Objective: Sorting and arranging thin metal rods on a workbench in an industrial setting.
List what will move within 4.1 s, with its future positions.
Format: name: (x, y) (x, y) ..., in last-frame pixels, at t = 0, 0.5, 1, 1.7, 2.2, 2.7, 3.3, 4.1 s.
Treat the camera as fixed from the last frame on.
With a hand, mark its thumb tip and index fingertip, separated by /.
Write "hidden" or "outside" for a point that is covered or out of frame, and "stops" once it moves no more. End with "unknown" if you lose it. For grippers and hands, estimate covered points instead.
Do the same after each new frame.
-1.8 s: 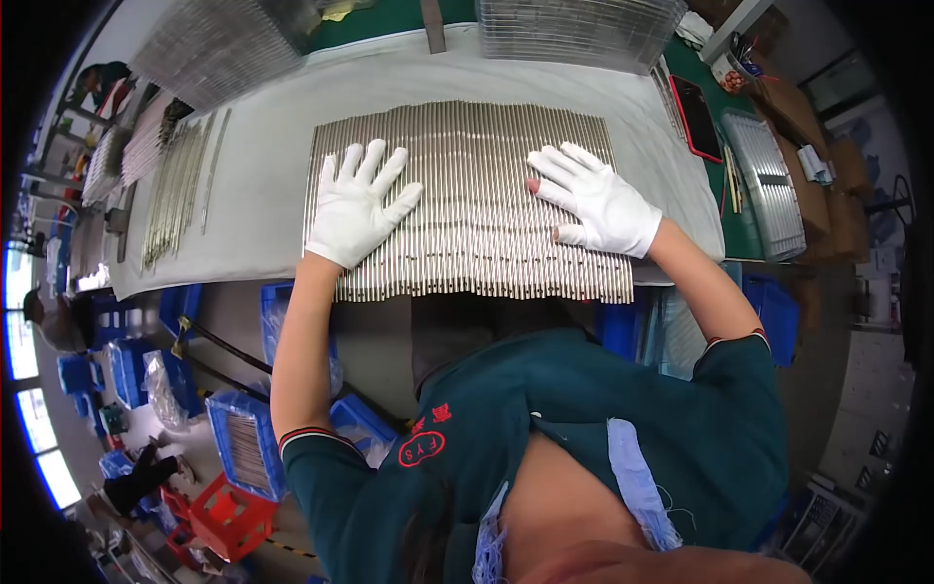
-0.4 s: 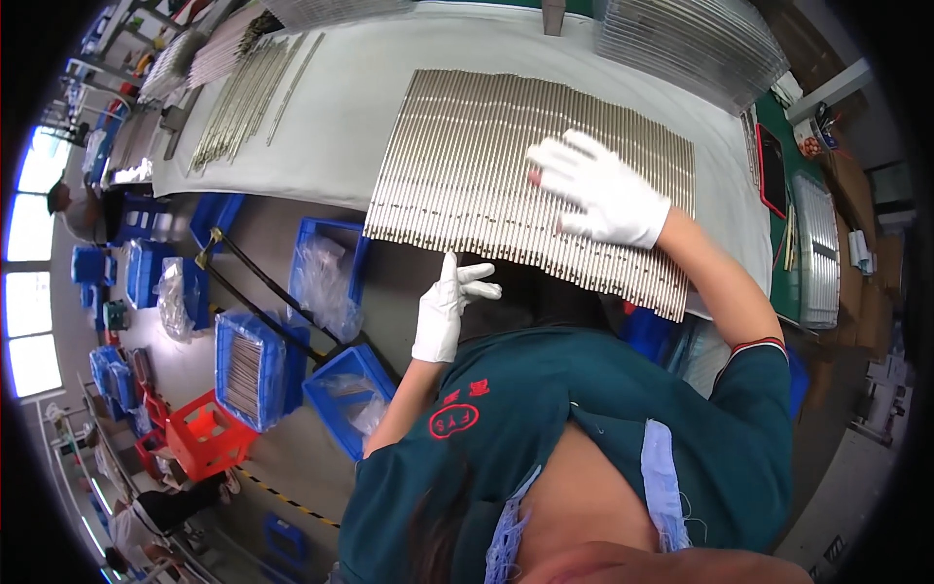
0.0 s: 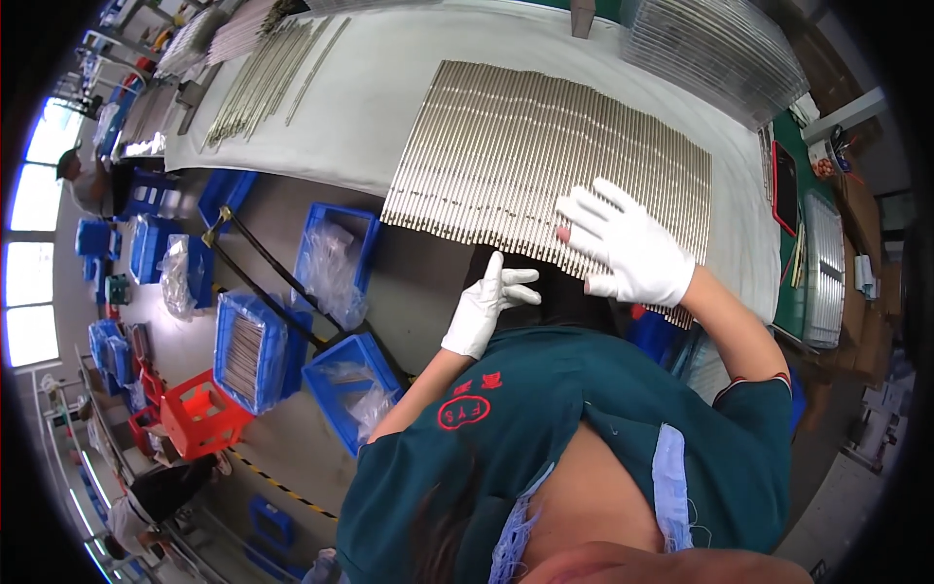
row of thin metal rods: (552, 171) (559, 177) (570, 184) (583, 188) (591, 193) stops
left hand: (491, 256)/(532, 276) (552, 301)/(563, 316) (576, 311)/(584, 326) (680, 331)/(678, 332) (673, 330)/(667, 335) (674, 327)/(673, 331) (677, 325)/(674, 328) (669, 334)/(673, 327)
right hand: (589, 283)/(568, 224) (605, 233)/(594, 179) (651, 109)/(655, 75) (690, 288)/(700, 250) (686, 282)/(702, 249) (682, 284)/(701, 252) (686, 283)/(700, 258) (685, 285)/(697, 258)

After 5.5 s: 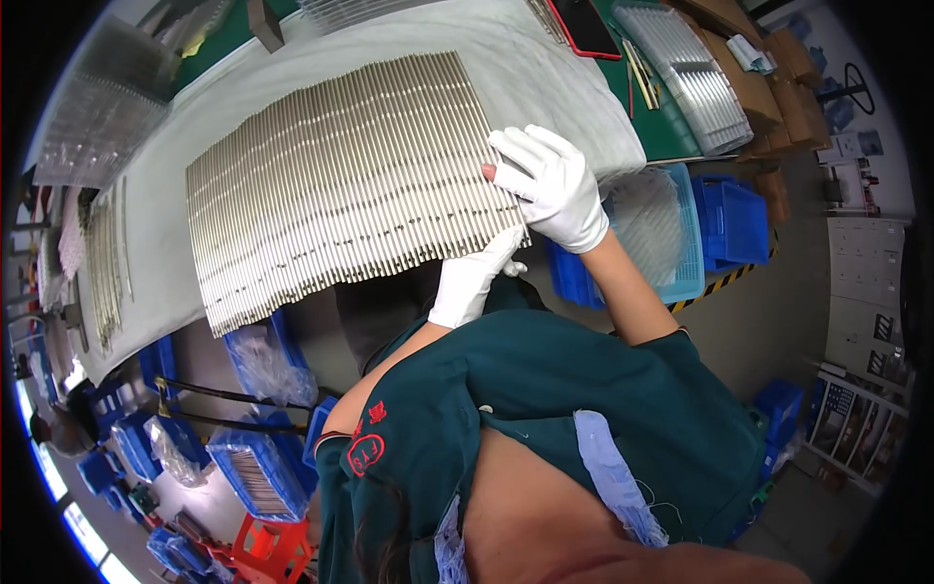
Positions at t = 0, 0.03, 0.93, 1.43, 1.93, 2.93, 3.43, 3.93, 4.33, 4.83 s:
left hand: (513, 237)/(516, 232) (512, 236)/(515, 231) (509, 233)/(515, 231) (503, 236)/(507, 232) (503, 236)/(509, 241) (485, 236)/(492, 238) (487, 238)/(493, 249) (478, 240)/(488, 242) (478, 241)/(488, 235) (470, 242)/(477, 245)
right hand: (505, 196)/(494, 167) (505, 195)/(494, 167) (505, 197)/(493, 170) (507, 201)/(484, 178) (503, 203)/(481, 181) (541, 200)/(506, 167) (447, 172)/(426, 123) stops

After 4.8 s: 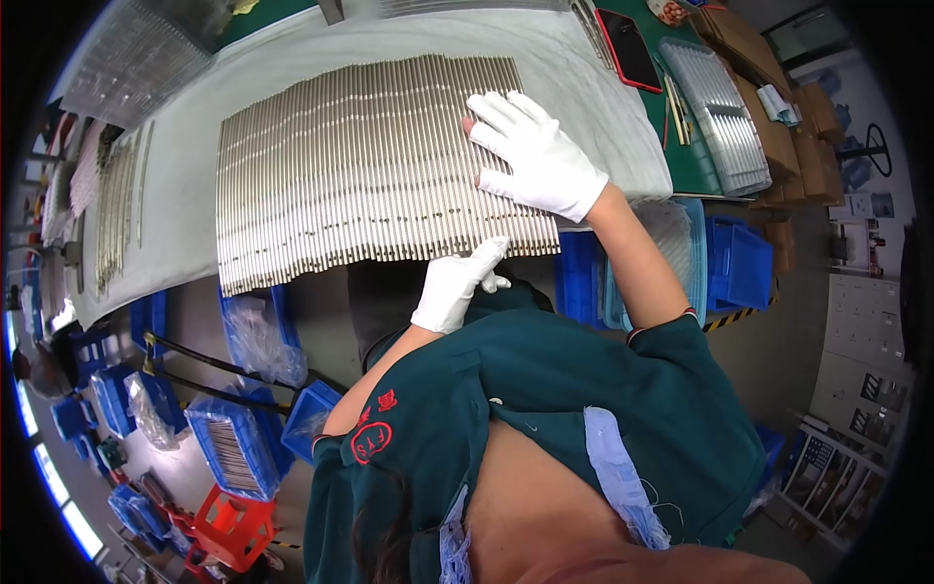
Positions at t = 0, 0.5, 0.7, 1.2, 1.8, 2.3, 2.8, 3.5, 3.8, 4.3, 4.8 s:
left hand: (498, 242)/(503, 247) (494, 244)/(501, 244) (497, 242)/(502, 253) (488, 243)/(495, 246) (485, 242)/(490, 248) (475, 233)/(482, 239) (483, 244)/(483, 254) (466, 246)/(472, 262) (469, 246)/(475, 263) (453, 236)/(462, 247) (454, 249)/(456, 264)
right hand: (484, 174)/(473, 122) (485, 174)/(471, 123) (485, 175)/(469, 125) (483, 176)/(474, 131) (488, 175)/(468, 137) (489, 175)/(471, 140) (457, 173)/(437, 119) unknown

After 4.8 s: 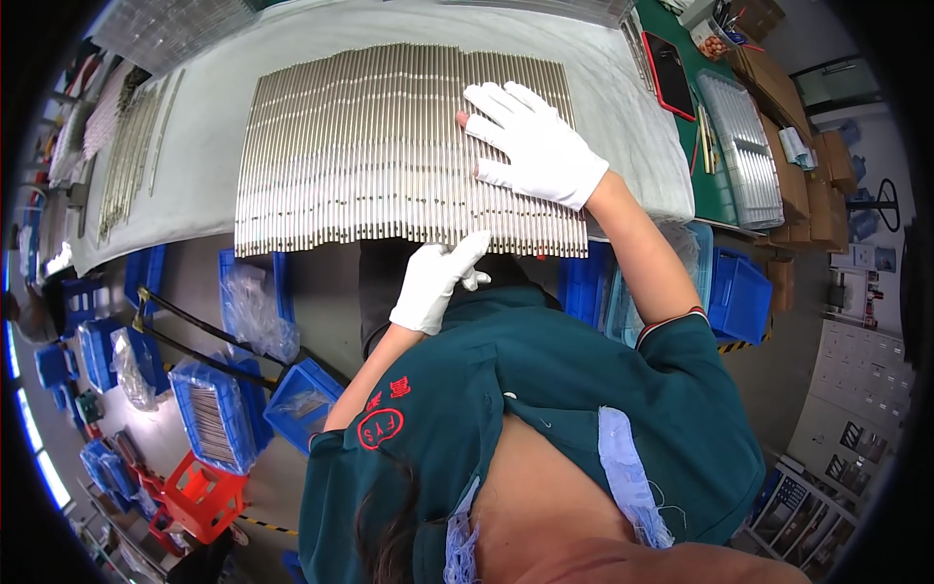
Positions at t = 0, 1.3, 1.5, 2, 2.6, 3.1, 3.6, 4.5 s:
left hand: (480, 240)/(479, 256) (463, 236)/(462, 250) (469, 230)/(470, 241) (464, 233)/(467, 248) (462, 244)/(483, 257) (456, 226)/(453, 253) (448, 228)/(448, 248) (463, 228)/(458, 246)

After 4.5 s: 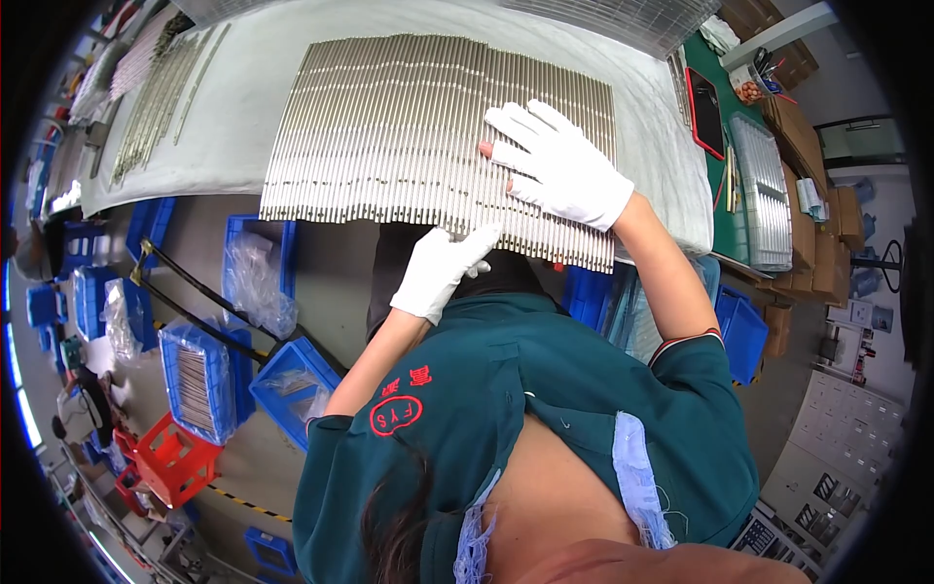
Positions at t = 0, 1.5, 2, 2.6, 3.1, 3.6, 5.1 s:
left hand: (494, 228)/(483, 245) (473, 215)/(470, 233) (471, 218)/(464, 245) (463, 209)/(464, 225) (462, 217)/(462, 234) (454, 204)/(454, 223) (438, 221)/(439, 240)

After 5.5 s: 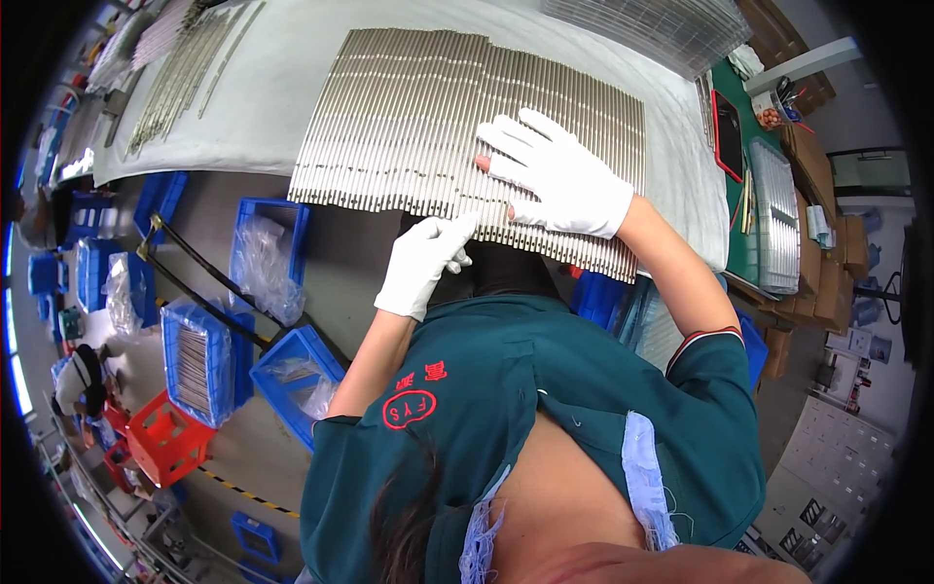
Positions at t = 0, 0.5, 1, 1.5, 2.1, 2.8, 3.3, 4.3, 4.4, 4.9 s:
row of thin metal rods: (473, 133) (472, 132) (473, 134) (473, 138) (488, 141) (498, 142) (504, 141) (475, 139) stops
left hand: (466, 220)/(463, 239) (460, 215)/(451, 238) (446, 221)/(469, 260) (479, 258)/(494, 258) (549, 299)/(565, 292) (577, 292)/(593, 282) (603, 299)/(619, 290) (462, 252)/(474, 249) (451, 241)/(455, 250) (459, 205)/(460, 215)
right hand: (507, 214)/(485, 156) (511, 210)/(486, 156) (516, 194)/(491, 147) (625, 138)/(614, 92) (651, 133)/(654, 89) (650, 138)/(656, 95) (652, 139)/(662, 97) (515, 193)/(485, 139) (504, 197)/(474, 140) (501, 201)/(471, 143)

